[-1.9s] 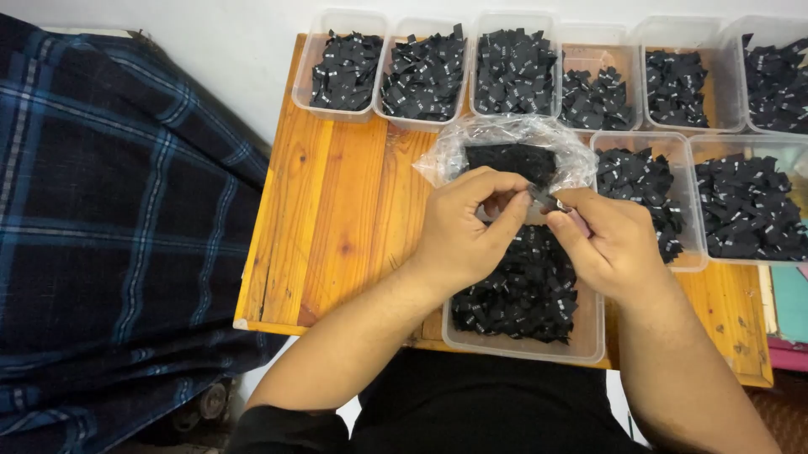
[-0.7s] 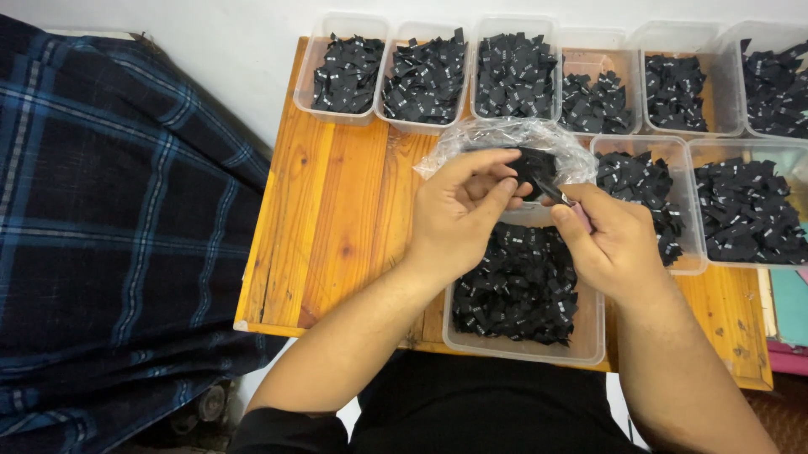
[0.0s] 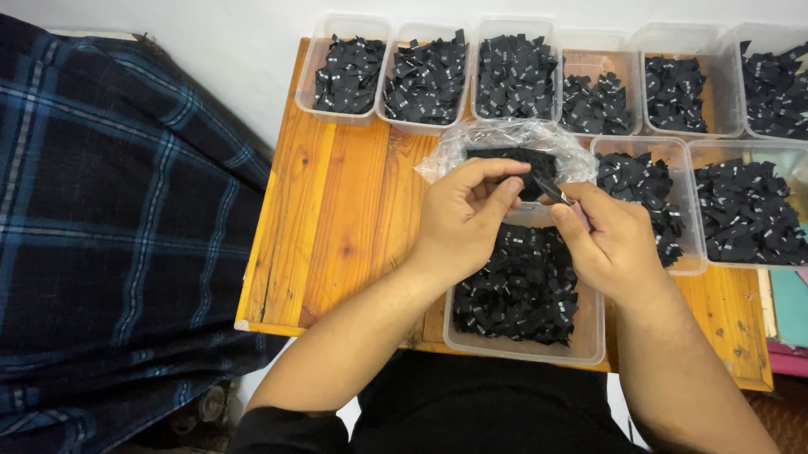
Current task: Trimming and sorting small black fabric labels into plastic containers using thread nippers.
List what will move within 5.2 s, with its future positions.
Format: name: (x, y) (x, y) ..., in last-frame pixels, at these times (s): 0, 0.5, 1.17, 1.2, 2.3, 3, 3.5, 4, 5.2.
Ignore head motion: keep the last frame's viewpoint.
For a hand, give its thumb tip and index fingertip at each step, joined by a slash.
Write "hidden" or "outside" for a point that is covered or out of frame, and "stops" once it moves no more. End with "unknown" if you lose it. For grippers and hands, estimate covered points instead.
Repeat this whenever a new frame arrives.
left hand: (517, 183)/(528, 169) (511, 179)/(519, 168) (521, 183)/(519, 163) (521, 183)/(518, 160) (532, 198)/(535, 192) (530, 197)/(534, 193) (530, 198)/(530, 192) (528, 189)/(529, 181) (529, 191)/(531, 187)

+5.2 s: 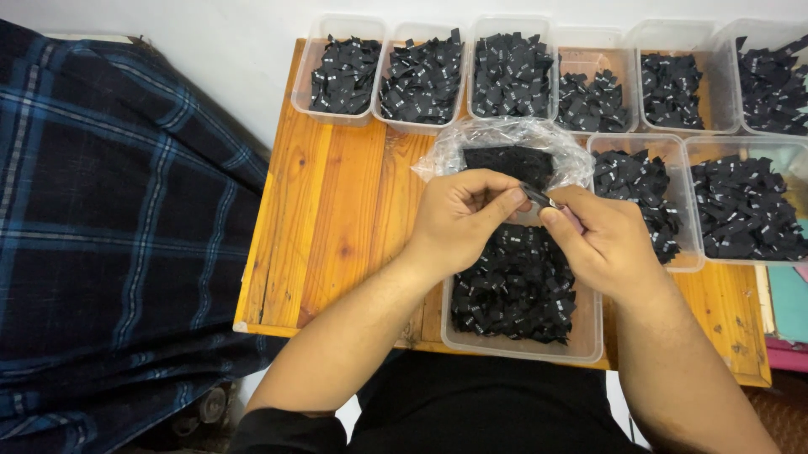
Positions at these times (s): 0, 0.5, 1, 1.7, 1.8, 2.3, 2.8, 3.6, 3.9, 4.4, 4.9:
pink-handled thread nippers: (553, 204) (563, 197) (576, 194) (609, 185) (611, 184) (613, 184) (619, 188) stops
small black fabric label: (523, 188) (522, 181) (509, 173) (504, 160) (506, 159) hidden hidden hidden hidden hidden hidden
left hand: (524, 190)/(526, 186) (513, 182)/(522, 170) (485, 169)/(513, 160) (501, 175)/(508, 148) (504, 177)/(508, 150) (502, 102)/(511, 84) (523, 196)/(523, 208) (507, 227)/(501, 236) (519, 223)/(519, 228) (520, 162)/(515, 164) (526, 159)/(504, 167)
right hand: (551, 210)/(546, 214) (561, 198)/(549, 204) (573, 195)/(554, 195) (613, 194)/(585, 186) (615, 191)/(585, 186) (617, 191)/(587, 184) (625, 196)/(594, 186) (612, 198)/(586, 191) stops

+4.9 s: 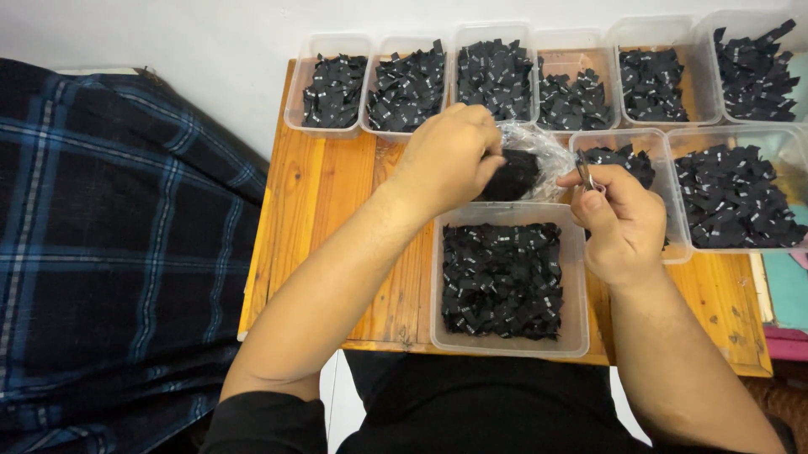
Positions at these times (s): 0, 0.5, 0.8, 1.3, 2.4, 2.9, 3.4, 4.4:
left hand: (508, 159)/(487, 167) (494, 228)/(508, 234) (486, 267)/(506, 274) (516, 287)/(537, 284) (494, 287)/(531, 264) (498, 297)/(539, 254) (495, 282)/(532, 278) (498, 251)/(510, 250)
right hand: (592, 190)/(566, 183) (588, 188)/(563, 182) (588, 187)/(564, 182) (583, 191)/(561, 183) (578, 189)/(558, 183) stops

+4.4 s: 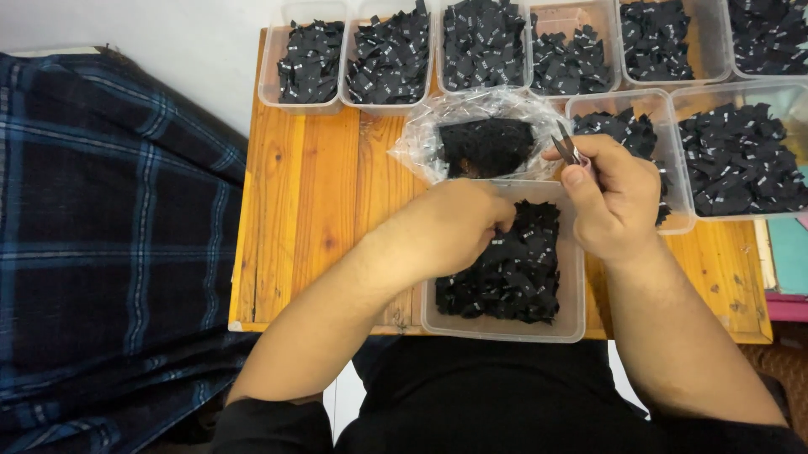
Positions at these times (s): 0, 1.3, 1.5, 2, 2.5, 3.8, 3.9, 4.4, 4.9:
pink-handled thread nippers: (574, 156) (571, 157) (571, 158) (545, 201) (568, 190) (572, 184) (573, 183) (569, 190) (562, 188)
small black fabric label: hidden hidden hidden (513, 209) (526, 198) (522, 182) (525, 182) (522, 184) (519, 186)
left hand: (491, 229)/(504, 226) (496, 231)/(517, 207) (497, 230)/(516, 203) (505, 203)/(512, 178) (496, 205)/(505, 185) (503, 170)/(509, 169) (502, 171)/(508, 169) (520, 194)/(523, 188) (513, 182)/(514, 154)
right hand: (569, 159)/(552, 152) (564, 160)/(544, 155) (564, 161)/(545, 156) (517, 206)/(528, 200) (533, 197)/(539, 195) (535, 189)/(540, 184) (536, 186)/(538, 182) (537, 189)/(536, 192) (533, 185)/(532, 181)

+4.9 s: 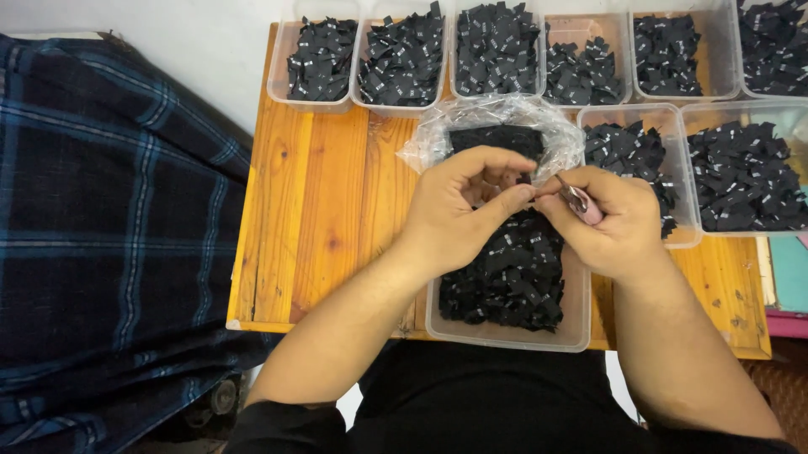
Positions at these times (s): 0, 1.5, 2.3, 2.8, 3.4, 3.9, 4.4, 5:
pink-handled thread nippers: (574, 199) (545, 181) (544, 181) (547, 179) (546, 180) (546, 181) (546, 181) (556, 173)
small black fabric label: (533, 195) (511, 172) (511, 173) (512, 172) (512, 172) (512, 172) (512, 172) (504, 158)
left hand: (529, 192)/(532, 164) (507, 170)/(499, 135) (507, 168)/(500, 136) (505, 167)/(496, 131) (506, 165)/(496, 131) (507, 165)/(497, 131) (506, 166)/(497, 131) (496, 156)/(497, 137)
right hand: (545, 195)/(545, 191) (545, 192)/(540, 174) (543, 191)/(538, 177) (548, 188)/(540, 184) (548, 187)/(540, 183) (549, 189)/(542, 184) (546, 183)/(538, 184) (555, 178)/(550, 169)

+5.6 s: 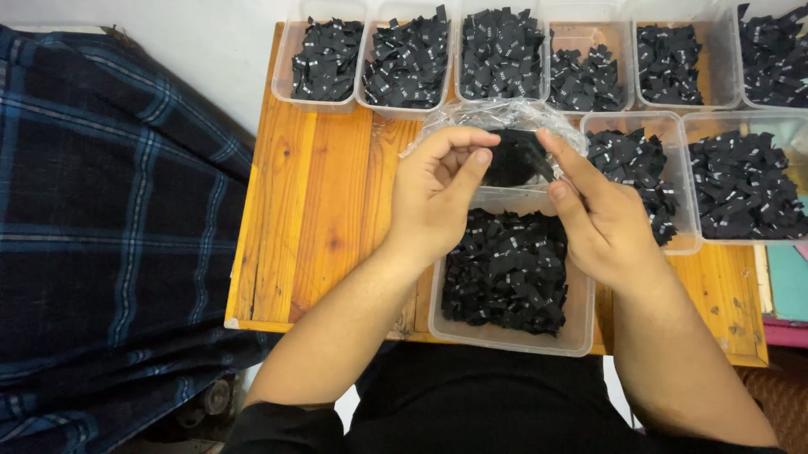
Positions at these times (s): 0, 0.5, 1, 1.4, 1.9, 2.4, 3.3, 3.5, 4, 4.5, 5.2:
pink-handled thread nippers: (557, 172) (555, 169) (558, 168) (557, 174) (548, 180) (548, 181) (550, 177) (551, 176) (552, 170) (589, 160) (584, 195)
small black fabric label: (492, 148) (485, 150) (496, 153) (504, 151) (513, 162) (515, 166) (516, 165) (514, 163) (510, 158) (504, 158) (540, 186)
left hand: (483, 150)/(493, 138) (476, 152)/(497, 139) (493, 161)/(495, 151) (500, 157)/(507, 144) (505, 161)/(508, 152) (509, 160)/(513, 154) (508, 163)/(512, 154) (506, 161)/(513, 149) (503, 162)/(513, 145) (497, 168)/(511, 142) (533, 198)/(534, 167)
right hand: (564, 181)/(549, 131) (565, 178)/(551, 130) (568, 173)/(553, 129) (557, 177)/(540, 157) (547, 186)/(536, 176) (551, 182)/(536, 176) (553, 175)/(535, 172) (555, 172)/(534, 169) (557, 171)/(535, 166) (598, 165)/(568, 145) (545, 197)/(549, 189)

